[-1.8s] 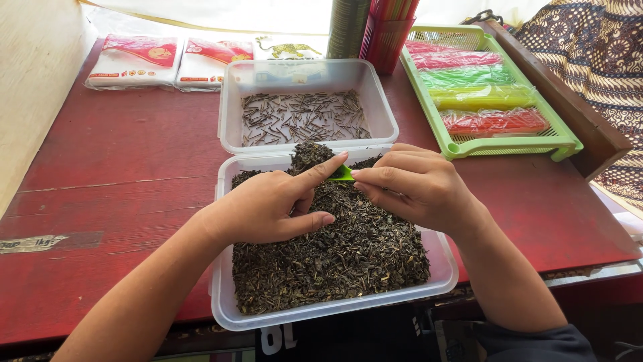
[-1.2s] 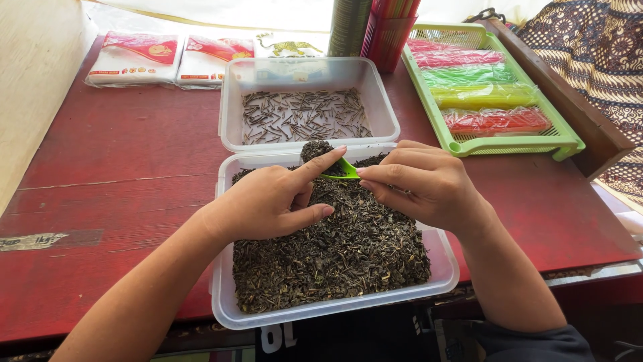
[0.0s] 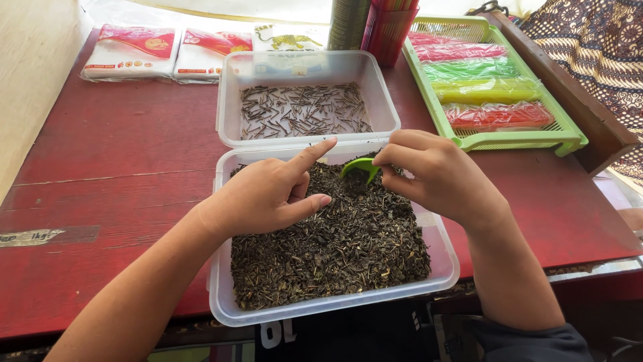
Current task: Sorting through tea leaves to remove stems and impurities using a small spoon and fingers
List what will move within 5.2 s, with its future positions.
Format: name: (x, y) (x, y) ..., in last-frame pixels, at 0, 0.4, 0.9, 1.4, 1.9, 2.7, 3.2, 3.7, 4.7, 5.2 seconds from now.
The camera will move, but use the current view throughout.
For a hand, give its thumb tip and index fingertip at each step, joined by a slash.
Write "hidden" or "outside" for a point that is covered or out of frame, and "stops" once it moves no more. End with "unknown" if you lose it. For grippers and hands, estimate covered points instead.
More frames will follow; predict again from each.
green plastic spoon: (371, 166) (346, 181) (331, 213) (338, 214) (365, 162) (365, 164) (368, 158) (365, 161) (360, 159) (362, 155)
left hand: (323, 202)/(332, 143) (320, 195)/(329, 137) (318, 190)/(327, 135) (317, 187)/(325, 134) (314, 174)/(319, 128) (314, 176)/(320, 128) (322, 196)/(336, 149) (325, 199)/(340, 150) (324, 200)/(331, 132) (323, 193)/(332, 125)
right hand: (378, 163)/(379, 169) (362, 193)/(354, 199) (344, 209)/(337, 222) (346, 216)/(364, 213) (387, 164)/(403, 169) (385, 166)/(404, 171) (386, 162)/(405, 167) (382, 163)/(399, 169) (374, 163)/(391, 167) (379, 163)/(403, 167)

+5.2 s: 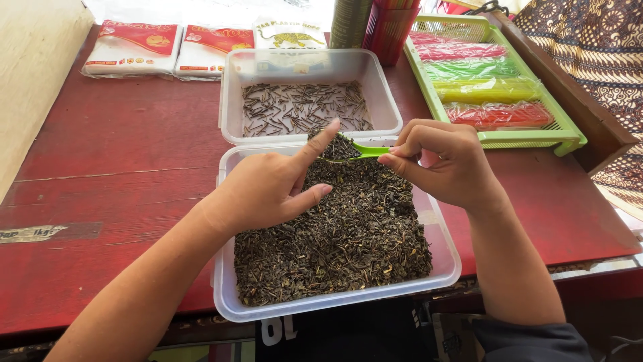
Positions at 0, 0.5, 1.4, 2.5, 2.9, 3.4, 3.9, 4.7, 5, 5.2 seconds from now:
green plastic spoon: (366, 152) (366, 151) (369, 147) (369, 150) (352, 174) (336, 194) (310, 206) (321, 202) (342, 186) (354, 169)
left hand: (326, 190)/(335, 123) (325, 189)/(335, 126) (320, 182)/(320, 112) (327, 184)/(339, 131) (330, 197)/(345, 144) (318, 199)/(313, 188) (315, 205)/(298, 204) (322, 208)/(307, 202) (329, 199)/(335, 148) (334, 181)/(326, 129)
right hand: (383, 160)/(406, 164) (382, 160)/(409, 163) (386, 156)/(410, 159) (386, 158)/(411, 160) (367, 181)/(391, 181) (346, 203)/(358, 209) (355, 245)/(334, 221) (349, 208)/(348, 212) (361, 195)/(366, 200) (379, 180)/(387, 177)

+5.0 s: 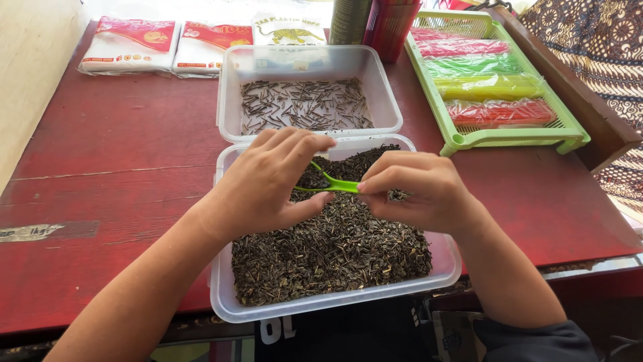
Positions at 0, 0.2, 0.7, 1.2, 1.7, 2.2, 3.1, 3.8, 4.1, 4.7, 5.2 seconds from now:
green plastic spoon: (340, 185) (351, 168) (382, 145) (378, 178) (365, 187) (359, 186) (371, 164) (366, 168) stops
left hand: (327, 197)/(332, 146) (331, 180)/(323, 126) (317, 162)/(290, 178) (331, 210)/(328, 166) (331, 223)/(329, 181) (330, 229)/(325, 182) (327, 190)/(326, 160) (322, 173)/(319, 162) (320, 167)/(318, 163) (326, 173)/(324, 168) (324, 165)/(319, 164)
right hand: (359, 195)/(364, 200) (377, 178)/(385, 176) (414, 158)/(428, 152) (418, 187)/(428, 174) (405, 190)/(409, 185) (395, 184)/(401, 185) (383, 173)/(386, 173) (379, 177)/(381, 178) (377, 179)/(380, 180) stops

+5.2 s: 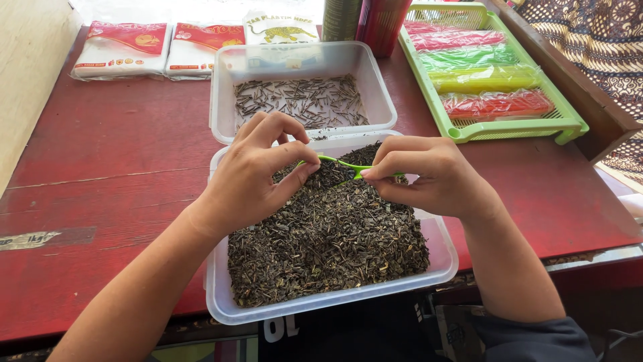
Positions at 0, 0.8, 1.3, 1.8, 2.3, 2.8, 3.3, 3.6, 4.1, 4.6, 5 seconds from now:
green plastic spoon: (357, 170) (359, 164) (358, 166) (361, 152) (359, 147) (350, 160) (349, 165) (344, 167) (336, 167) (333, 165) (330, 168)
left hand: (316, 164)/(311, 164) (318, 171)/(312, 170) (321, 177)/(315, 175) (312, 156)/(307, 159) (312, 162)/(312, 160) (311, 161)/(312, 159) (314, 162)/(320, 144) (326, 197)/(320, 163) (324, 196)/(316, 165) (323, 190)/(307, 163) (323, 193)/(309, 165)
right hand: (370, 180)/(370, 181) (371, 175)/(373, 176) (370, 177)/(370, 178) (372, 172)/(372, 163) (370, 165)/(373, 163) (364, 169)/(364, 166) (360, 171)/(362, 167) (363, 176)/(365, 171) (380, 174)/(386, 124) (370, 212)/(386, 210) (370, 216)/(380, 216)

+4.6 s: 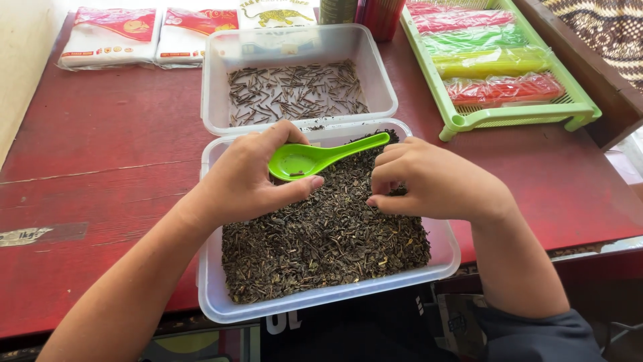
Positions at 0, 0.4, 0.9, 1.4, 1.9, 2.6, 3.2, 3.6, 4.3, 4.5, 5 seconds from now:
green plastic spoon: (329, 156) (325, 159) (326, 162) (331, 191) (333, 172) (345, 169) (338, 170) stops
left hand: (318, 182)/(302, 154) (319, 186)/(303, 156) (320, 188)/(306, 160) (324, 220)/(320, 185) (324, 204)/(316, 166) (308, 169)/(308, 153) (309, 170)/(309, 153) (306, 168)/(306, 153) (300, 152)/(297, 152) (301, 154)/(297, 153) (304, 159)/(297, 153)
right hand: (369, 205)/(385, 203) (369, 208)/(379, 209) (377, 205)/(378, 205) (332, 191)/(329, 187) (364, 178)/(366, 172) (366, 167)/(370, 164) (369, 201)/(387, 200) (367, 186)/(369, 191) (346, 174)/(348, 177) (341, 189)/(343, 190) (338, 200)/(342, 201)

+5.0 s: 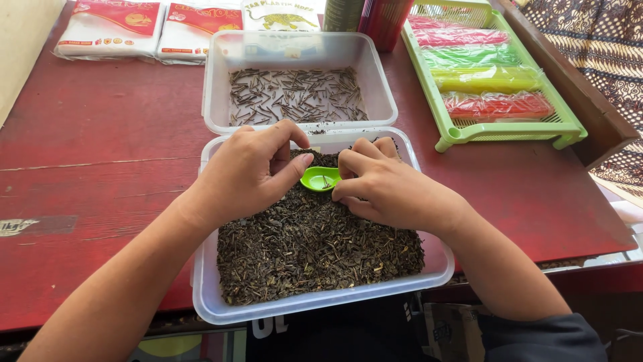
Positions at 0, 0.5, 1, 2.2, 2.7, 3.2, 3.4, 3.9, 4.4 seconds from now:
left hand: (309, 159)/(302, 153) (305, 153)/(300, 149) (301, 149)/(297, 148) (237, 190)/(228, 197) (170, 237)/(176, 242) (177, 244)/(184, 233) (182, 217)/(182, 217) (90, 195)/(168, 167) (254, 97)/(237, 131)
right hand: (339, 202)/(342, 203) (351, 204)/(356, 196) (349, 203)/(356, 206) (288, 215)/(294, 210) (235, 250)/(239, 241) (236, 235)/(238, 232) (238, 231)/(232, 229) (245, 219)/(232, 214) (245, 222)/(252, 225)

